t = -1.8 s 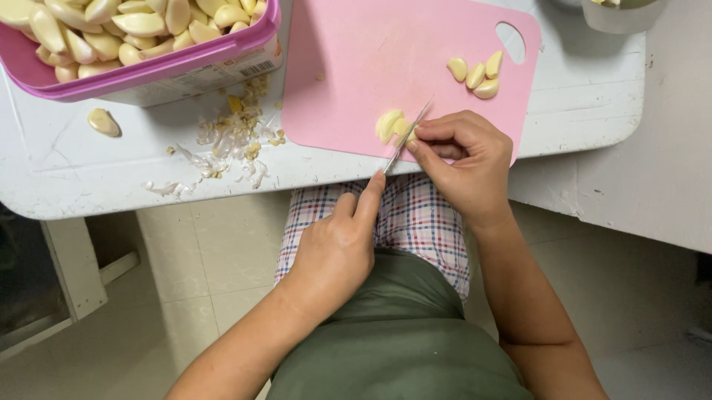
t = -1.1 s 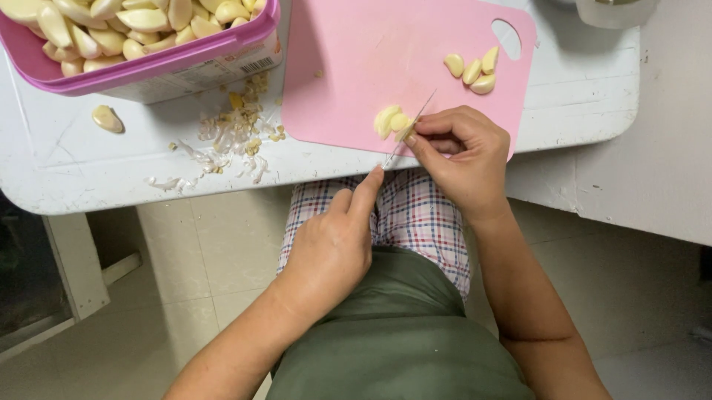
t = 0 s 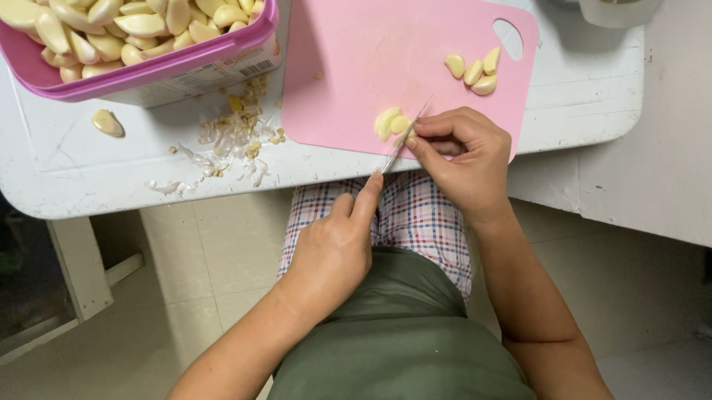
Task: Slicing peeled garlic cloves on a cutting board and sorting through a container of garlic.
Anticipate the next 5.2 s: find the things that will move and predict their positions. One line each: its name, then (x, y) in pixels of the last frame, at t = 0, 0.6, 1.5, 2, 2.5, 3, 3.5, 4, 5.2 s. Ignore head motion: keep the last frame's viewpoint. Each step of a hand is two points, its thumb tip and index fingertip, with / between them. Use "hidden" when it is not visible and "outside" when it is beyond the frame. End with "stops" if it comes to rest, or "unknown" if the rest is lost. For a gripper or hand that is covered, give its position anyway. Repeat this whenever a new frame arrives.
left hand: (355, 227)/(376, 174) (357, 206)/(376, 165) (354, 228)/(375, 176) (355, 230)/(376, 176) (355, 230)/(375, 175) (352, 235)/(372, 181) (353, 212)/(373, 164) (355, 231)/(377, 176) (354, 231)/(375, 176)

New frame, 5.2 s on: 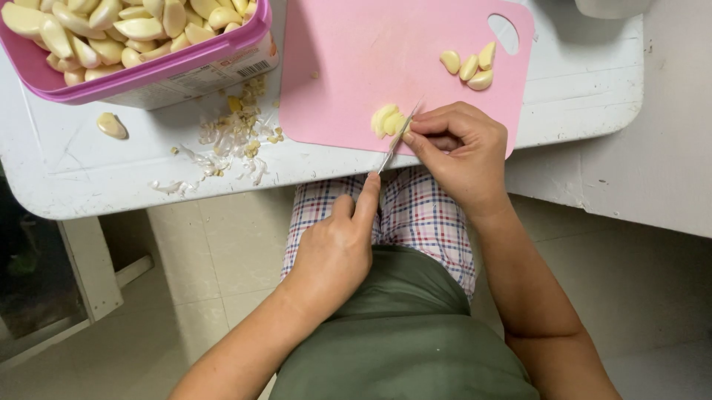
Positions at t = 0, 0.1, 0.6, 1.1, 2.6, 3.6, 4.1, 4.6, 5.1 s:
left hand: (353, 228)/(372, 173) (358, 217)/(378, 163) (351, 219)/(370, 167) (349, 231)/(371, 174) (353, 223)/(372, 172) (349, 210)/(368, 166) (348, 230)/(370, 175) (352, 228)/(372, 174) (358, 214)/(379, 163)

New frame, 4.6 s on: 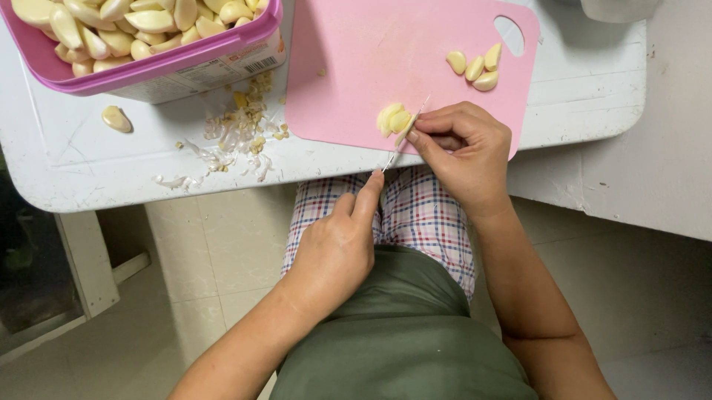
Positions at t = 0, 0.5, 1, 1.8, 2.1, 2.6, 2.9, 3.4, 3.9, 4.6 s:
small paring knife: (398, 149) (402, 140) (405, 131) (393, 157) (392, 156) (398, 148) (402, 141) (406, 129) (391, 152) (392, 154)
left hand: (356, 225)/(377, 171) (362, 211)/(384, 161) (363, 207)/(387, 153) (351, 233)/(372, 180) (351, 233)/(372, 181) (357, 222)/(378, 170) (361, 215)/(382, 163) (367, 205)/(387, 150) (351, 229)/(370, 177) (353, 230)/(374, 179)

